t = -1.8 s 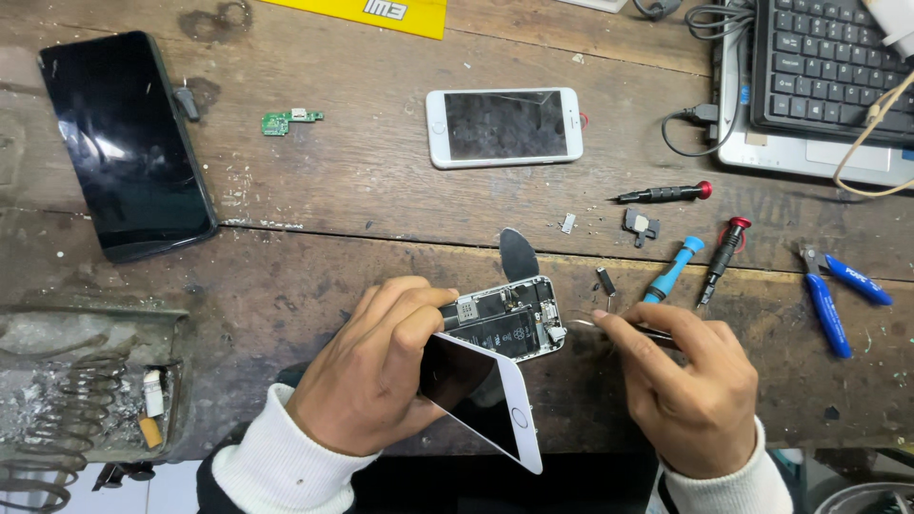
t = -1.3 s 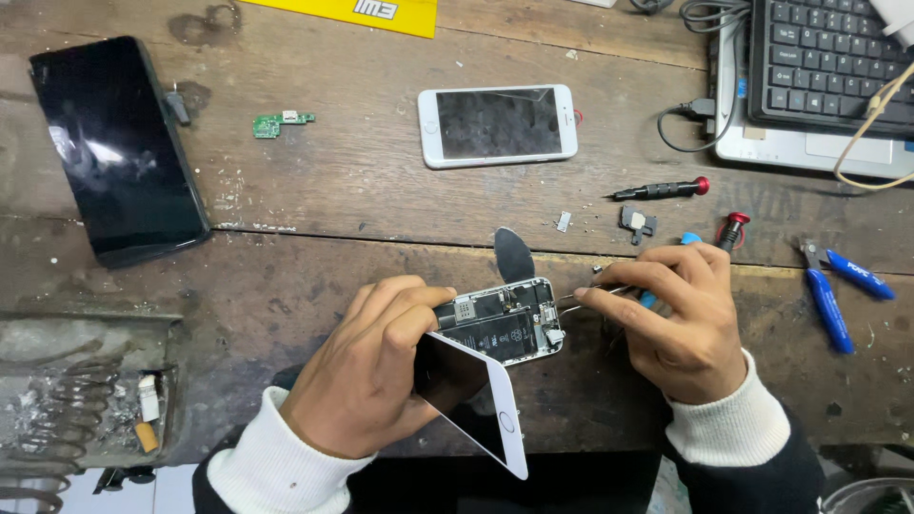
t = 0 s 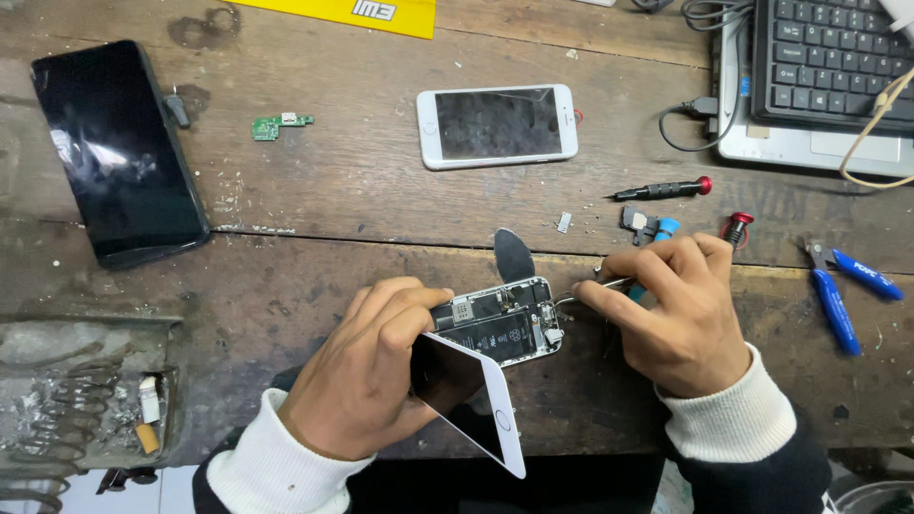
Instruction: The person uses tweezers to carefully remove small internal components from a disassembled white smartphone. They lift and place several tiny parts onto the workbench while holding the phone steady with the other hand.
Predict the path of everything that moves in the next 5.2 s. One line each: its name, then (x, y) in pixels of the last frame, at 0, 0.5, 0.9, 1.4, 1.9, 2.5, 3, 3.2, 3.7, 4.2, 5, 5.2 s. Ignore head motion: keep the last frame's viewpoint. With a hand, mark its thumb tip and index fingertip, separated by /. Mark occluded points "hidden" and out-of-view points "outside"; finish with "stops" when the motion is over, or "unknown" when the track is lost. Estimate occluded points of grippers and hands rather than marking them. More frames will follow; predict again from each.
curved metal tweezers: (614, 284) (613, 285) (614, 313) (613, 287) (634, 316) (616, 319) (612, 316) (612, 313) (612, 318) (614, 322) (608, 334) (610, 337)
light blue screwdriver: (657, 246) (645, 256) (645, 256) (645, 256) (645, 256) (645, 256) (645, 256) (645, 256) (645, 256) (645, 256) (634, 261) (637, 263)
right hand: (618, 278)/(582, 288) (624, 278)/(580, 290) (599, 310)/(571, 308) (619, 283)/(577, 292) (650, 311)/(605, 303) (618, 322)/(591, 320) (610, 328)/(588, 320) (609, 325)/(586, 316) (600, 338)/(586, 324) (610, 335)/(585, 325) (622, 340)/(584, 332) (628, 341)/(584, 334)

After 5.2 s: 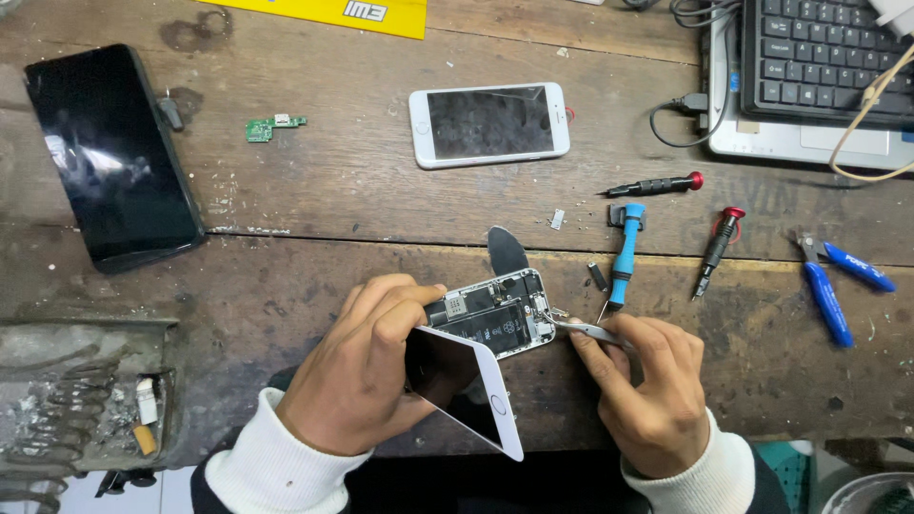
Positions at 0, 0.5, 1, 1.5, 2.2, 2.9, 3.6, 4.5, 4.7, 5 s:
right hand: (619, 336)/(576, 330) (617, 332)/(577, 328) (623, 329)/(580, 329) (634, 338)/(591, 333) (623, 339)/(586, 335) (638, 337)/(591, 326) (652, 354)/(585, 320) (614, 335)/(576, 330) stops

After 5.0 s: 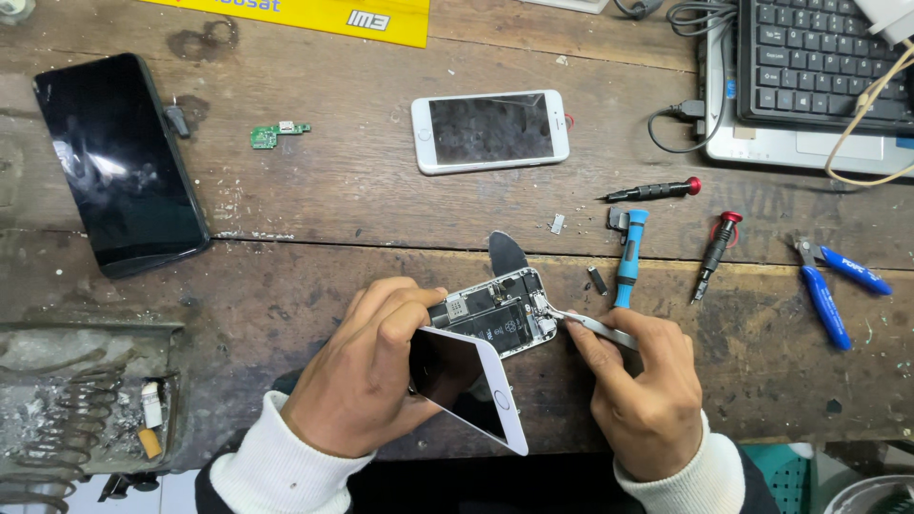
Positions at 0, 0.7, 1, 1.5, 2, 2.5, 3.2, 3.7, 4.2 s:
curved metal tweezers: (601, 328) (602, 319) (607, 313) (613, 323) (608, 319) (595, 334) (592, 324) (588, 320) (642, 306)
white phone screen assembly: (466, 384) (468, 382) (467, 383) (466, 380) (469, 382) (467, 383) (467, 381) (469, 382) (466, 414)
left hand: (457, 372)/(428, 316) (458, 365)/(433, 310) (454, 368)/(432, 310) (460, 367)/(431, 311) (460, 369)/(434, 311) (458, 370)/(431, 314) (457, 370)/(431, 315) (457, 369)/(434, 311) (457, 366)/(417, 344)
right hand: (619, 340)/(574, 324) (617, 327)/(574, 317) (638, 335)/(580, 317) (651, 349)/(588, 326) (629, 336)/(577, 321) (608, 338)/(570, 330) (631, 329)/(597, 333) (639, 331)/(597, 323) (655, 310)/(656, 287)

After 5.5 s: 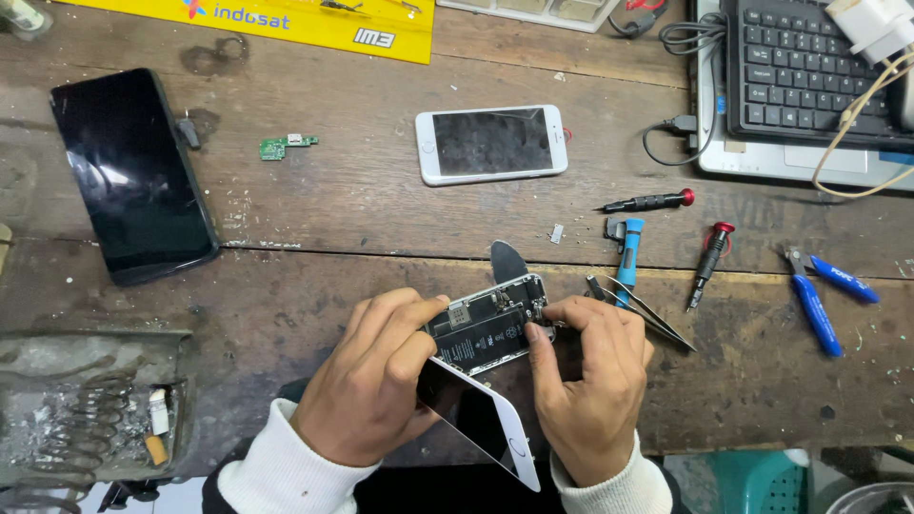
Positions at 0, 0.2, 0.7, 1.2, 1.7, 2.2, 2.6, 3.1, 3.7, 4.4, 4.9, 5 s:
opened phone body with exposed battery: (484, 327) (482, 326) (482, 327) (482, 325) (482, 324) (472, 320) (476, 316) (474, 320) (458, 341) stops
white phone screen assembly: (478, 417) (476, 416) (477, 417) (477, 414) (471, 398) (474, 397) (470, 388) (462, 409) (397, 383) stops
left hand: (453, 364)/(425, 350) (446, 361)/(424, 349) (453, 365)/(425, 348) (454, 365)/(427, 346) (450, 371)/(427, 332) (443, 358)/(422, 337) (450, 355)/(424, 335) (467, 374)/(413, 348) (449, 412)/(394, 313) (445, 416)/(378, 328) (446, 410)/(387, 327) (444, 405)/(384, 330)
right hand: (535, 323)/(547, 317) (534, 323)/(549, 312) (531, 322)/(548, 306) (530, 314)/(546, 320) (534, 317)/(546, 322) (520, 314)/(535, 312) (528, 309)/(538, 314) (533, 311)/(543, 321) (551, 329)/(559, 291) (461, 419)/(472, 343) (478, 376)/(482, 310) (480, 371)/(484, 307)

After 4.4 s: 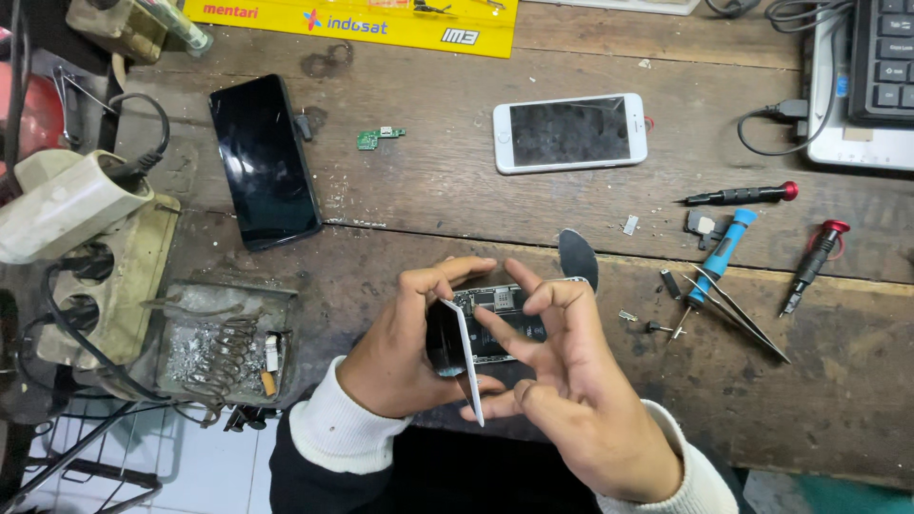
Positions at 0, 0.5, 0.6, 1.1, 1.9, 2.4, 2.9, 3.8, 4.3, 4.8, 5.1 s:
white phone screen assembly: (457, 356) (462, 355) (460, 354) (461, 354) (458, 355) (454, 355) (429, 346) (439, 353) (432, 351) stops
left hand: (505, 391)/(448, 303) (506, 385)/(456, 303) (504, 381)/(453, 305) (507, 386)/(467, 278) (503, 391)/(450, 305) (506, 385)/(456, 297) (492, 392)/(440, 306) stops
right hand: (518, 394)/(533, 322) (537, 355)/(545, 293) (540, 350)/(547, 291) (538, 358)/(551, 291) (515, 385)/(526, 327) (531, 342)/(542, 299) (529, 383)/(537, 327) (551, 350)/(548, 300) (545, 350)/(551, 305) (539, 368)/(538, 320) (539, 372)/(536, 321)

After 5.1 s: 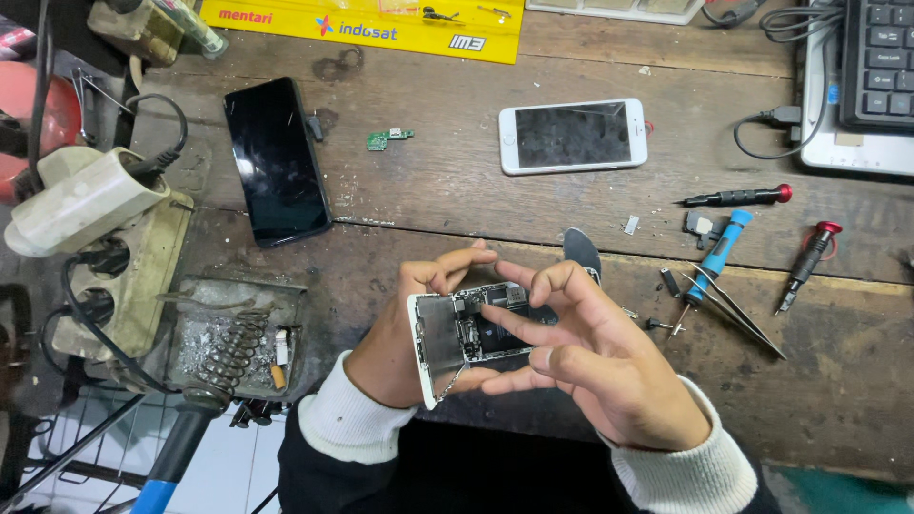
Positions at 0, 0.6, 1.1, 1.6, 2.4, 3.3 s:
opened phone body with exposed battery: (520, 318) (520, 319) (526, 313) (530, 314) (530, 314) (546, 308)
white phone screen assembly: (436, 344) (445, 348) (391, 330) (389, 229) (425, 222) (434, 222)
left hand: (499, 378)/(447, 297) (492, 382)/(460, 285) (488, 375)/(419, 292) (410, 226)/(427, 207) (435, 238)/(385, 219) (566, 349)/(553, 273)
right hand: (543, 363)/(541, 314) (538, 342)/(543, 310) (610, 348)/(602, 321) (731, 370)/(725, 362) (725, 367)/(724, 365) (732, 220)/(729, 214)

